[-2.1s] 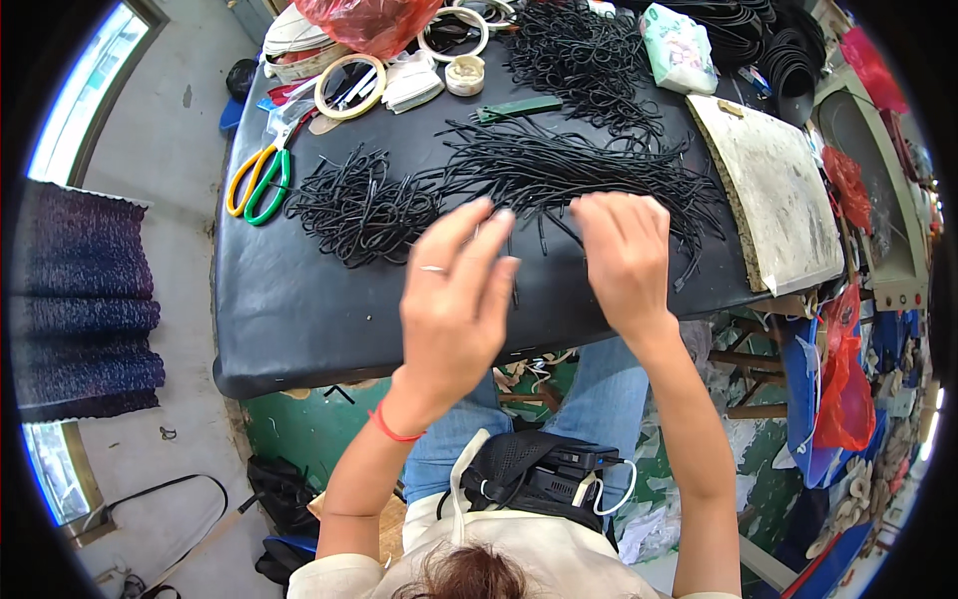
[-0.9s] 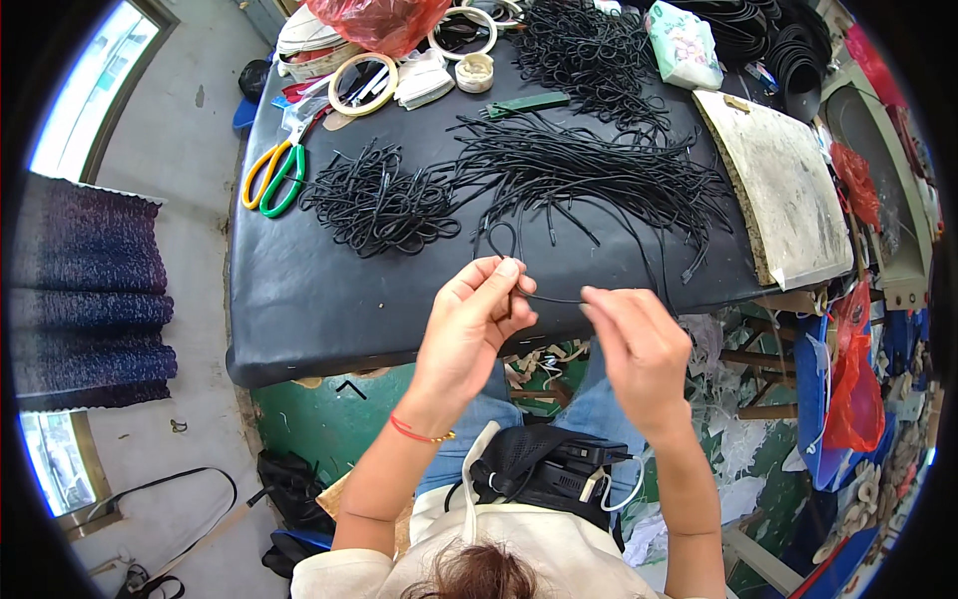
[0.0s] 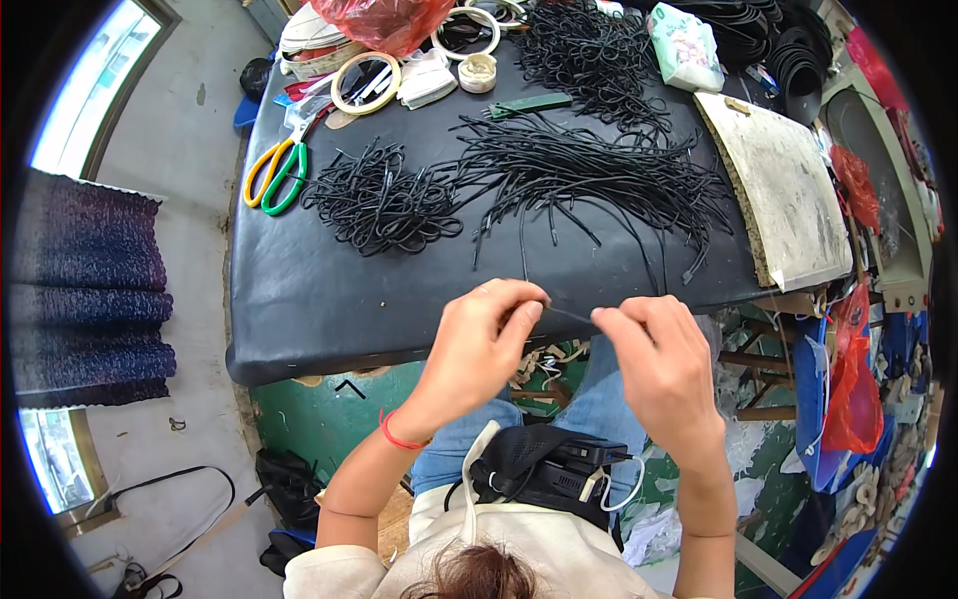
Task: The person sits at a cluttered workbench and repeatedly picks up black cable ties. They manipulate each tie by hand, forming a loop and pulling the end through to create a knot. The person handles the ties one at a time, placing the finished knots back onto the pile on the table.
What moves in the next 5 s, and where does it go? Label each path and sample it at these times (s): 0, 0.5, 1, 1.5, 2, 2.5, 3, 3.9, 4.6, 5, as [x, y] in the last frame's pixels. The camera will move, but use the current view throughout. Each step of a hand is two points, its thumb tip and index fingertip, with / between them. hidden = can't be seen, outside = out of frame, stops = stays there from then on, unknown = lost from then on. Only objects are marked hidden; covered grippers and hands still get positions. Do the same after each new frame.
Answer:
black cord tie: [551, 308] [564, 298] [570, 308] [574, 310] [554, 339] [586, 349] [585, 344] [577, 353] [573, 320] [568, 320]
left hand: [543, 313]/[543, 312] [553, 312]/[560, 293] [553, 320]/[559, 303] [559, 321]/[560, 301] [567, 352]/[556, 291] [578, 362]/[578, 339] [568, 355]/[570, 336] [576, 364]/[573, 366] [563, 330]/[564, 330] [559, 323]/[560, 328]
right hand: [617, 336]/[608, 310] [586, 337]/[579, 322] [571, 345]/[570, 323] [573, 329]/[583, 329] [576, 324]/[575, 316] [594, 303]/[587, 306] [620, 309]/[596, 313] [585, 331]/[597, 354] [588, 333]/[581, 324] [585, 346]/[571, 325]

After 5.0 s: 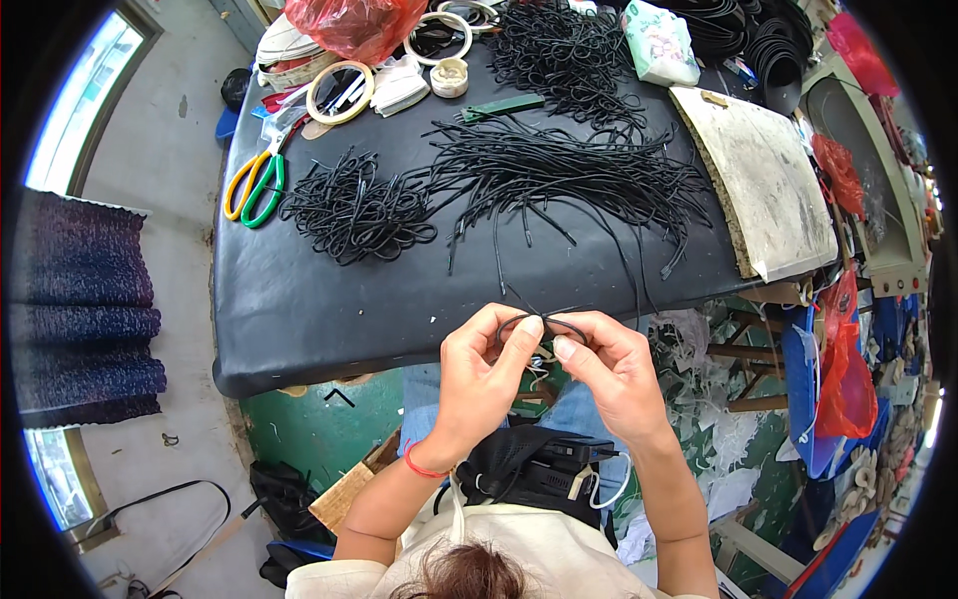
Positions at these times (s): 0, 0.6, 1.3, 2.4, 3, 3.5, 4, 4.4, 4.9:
black cord tie: [543, 320] [553, 326] [538, 306] [574, 349] [548, 330] [546, 334] [541, 315] hidden hidden
left hand: [535, 324]/[536, 329] [542, 322]/[557, 324] [524, 312]/[530, 303] [560, 364]/[565, 342] [530, 331]/[545, 326] [536, 335]/[532, 339] [504, 312]/[518, 312] [359, 232]/[339, 220] [503, 274]/[505, 265]
right hand: [562, 346]/[547, 326] [597, 307]/[589, 295] [599, 305]/[576, 309] [578, 314]/[577, 323] [562, 311]/[561, 328] [548, 331]/[552, 326] [589, 281]/[548, 300] [570, 197]/[564, 183] [540, 265]/[529, 242]

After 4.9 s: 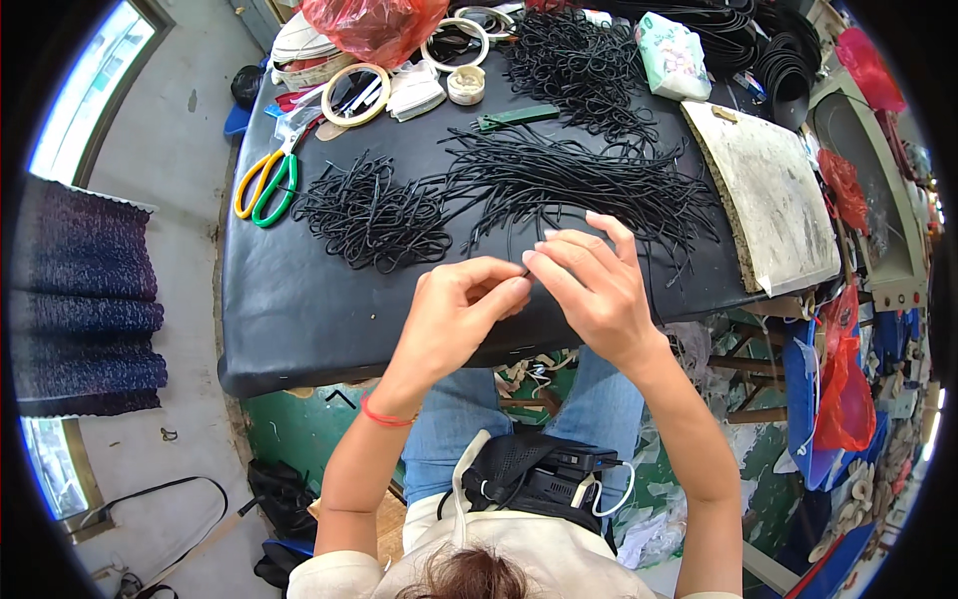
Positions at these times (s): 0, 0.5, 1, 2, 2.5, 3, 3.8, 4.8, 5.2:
black cord tie: [525, 271] [497, 258] [504, 294] [545, 299] [543, 301] [529, 315] [531, 338] [547, 315] [557, 332]
left hand: [517, 284]/[519, 275] [491, 267]/[505, 262] [486, 273]/[500, 271] [526, 307]/[538, 289] [525, 308]/[529, 290] [530, 330]/[514, 288] [532, 349]/[533, 340] [552, 325]/[562, 314] [557, 342]/[570, 342]
right hand: [554, 276]/[543, 254] [530, 279]/[521, 255] [548, 291]/[549, 277] [556, 314]/[554, 303] [550, 330]/[542, 323] [538, 315]/[550, 287] [540, 314]/[540, 324] [576, 302]/[570, 287] [569, 292]/[556, 320]

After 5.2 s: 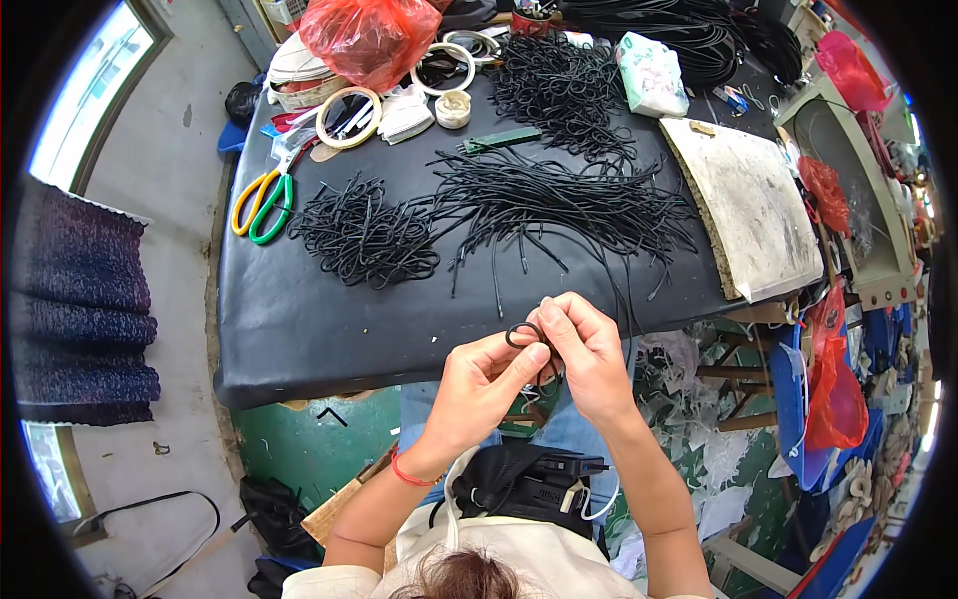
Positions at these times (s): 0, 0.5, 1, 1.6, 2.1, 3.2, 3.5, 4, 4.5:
black cord tie: [539, 341] [534, 328] [535, 340] [545, 354] [548, 365] [366, 231] hidden hidden hidden
black cord tie: hidden hidden hidden hidden hidden hidden [547, 240] [570, 331] [545, 306]
left hand: [539, 351]/[551, 351] [524, 331]/[531, 322] [527, 347]/[528, 345] [541, 363]/[543, 356] [540, 368]/[542, 359] [360, 235]/[342, 232] [504, 274]/[503, 234] [525, 369]/[532, 361] [538, 331]/[550, 323]
right hand: [550, 304]/[538, 330] [553, 335]/[550, 325] [556, 347]/[545, 342] [550, 328]/[555, 335] [549, 337]/[562, 356] [578, 212]/[587, 196] [576, 267]/[577, 244] [629, 302]/[634, 290] [575, 326]/[578, 313]

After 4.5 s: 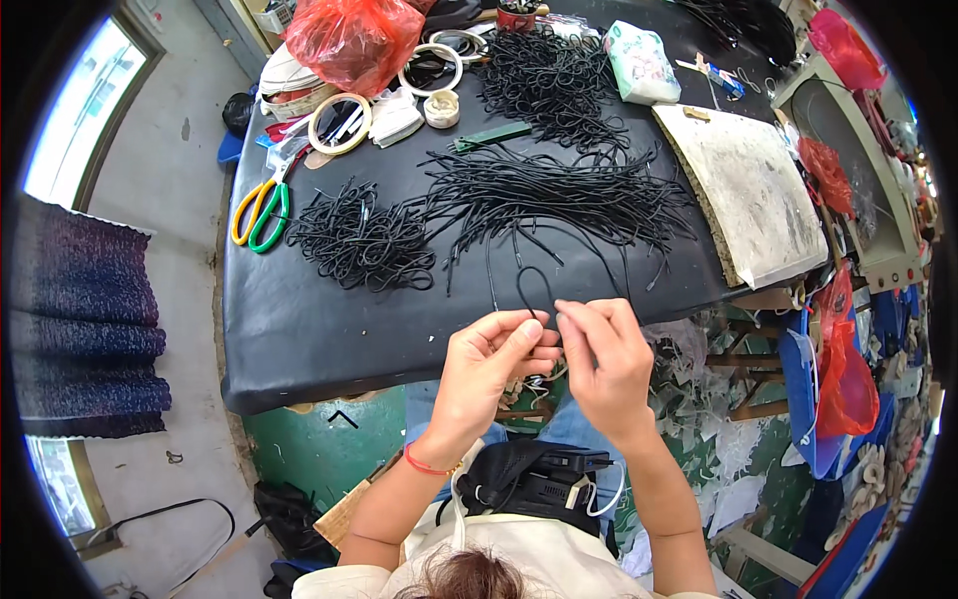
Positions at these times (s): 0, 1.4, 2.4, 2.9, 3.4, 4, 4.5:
black cord tie: [539, 301] [555, 347] [554, 326] [550, 365] [557, 363] [550, 363] [539, 346]
left hand: [533, 326]/[546, 318] [530, 361]/[539, 350] [540, 351]/[538, 338] [548, 381]/[541, 345] [550, 381]/[543, 364] [539, 381]/[543, 368] [532, 354]/[535, 356]
right hand: [570, 319]/[572, 306] [575, 333]/[574, 323] [547, 339]/[557, 342] [559, 327]/[559, 330] [560, 329]/[562, 339] [555, 323]/[562, 344] [550, 356]/[545, 351]

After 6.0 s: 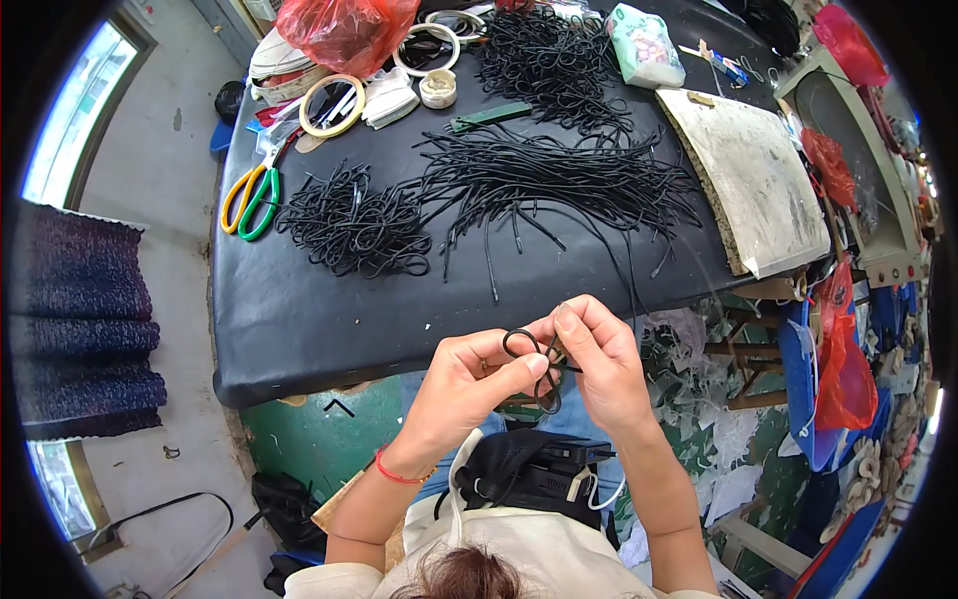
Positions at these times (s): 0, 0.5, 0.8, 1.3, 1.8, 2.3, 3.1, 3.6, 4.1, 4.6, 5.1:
black cord tie: [545, 362] [545, 330] [547, 343] [555, 350] [561, 351] [537, 338] [537, 337] [524, 335] [532, 341] [530, 346] [524, 349]
left hand: [537, 358]/[542, 361] [538, 338]/[538, 328] [554, 355]/[552, 355] [553, 361]/[546, 352] [544, 368]/[553, 365] [518, 341]/[529, 327] [518, 329]/[528, 325] [445, 291]/[516, 321] [519, 349]/[524, 335] [522, 343]/[520, 340] [474, 301]/[518, 334]
right hand: [566, 311]/[548, 326] [566, 322]/[552, 329] [567, 327]/[569, 344] [567, 335]/[568, 348] [580, 321]/[582, 341] [563, 352]/[560, 349] [553, 331]/[543, 337] [591, 312]/[541, 324] [542, 350]/[534, 342] [533, 364]/[532, 348] [569, 330]/[536, 338]

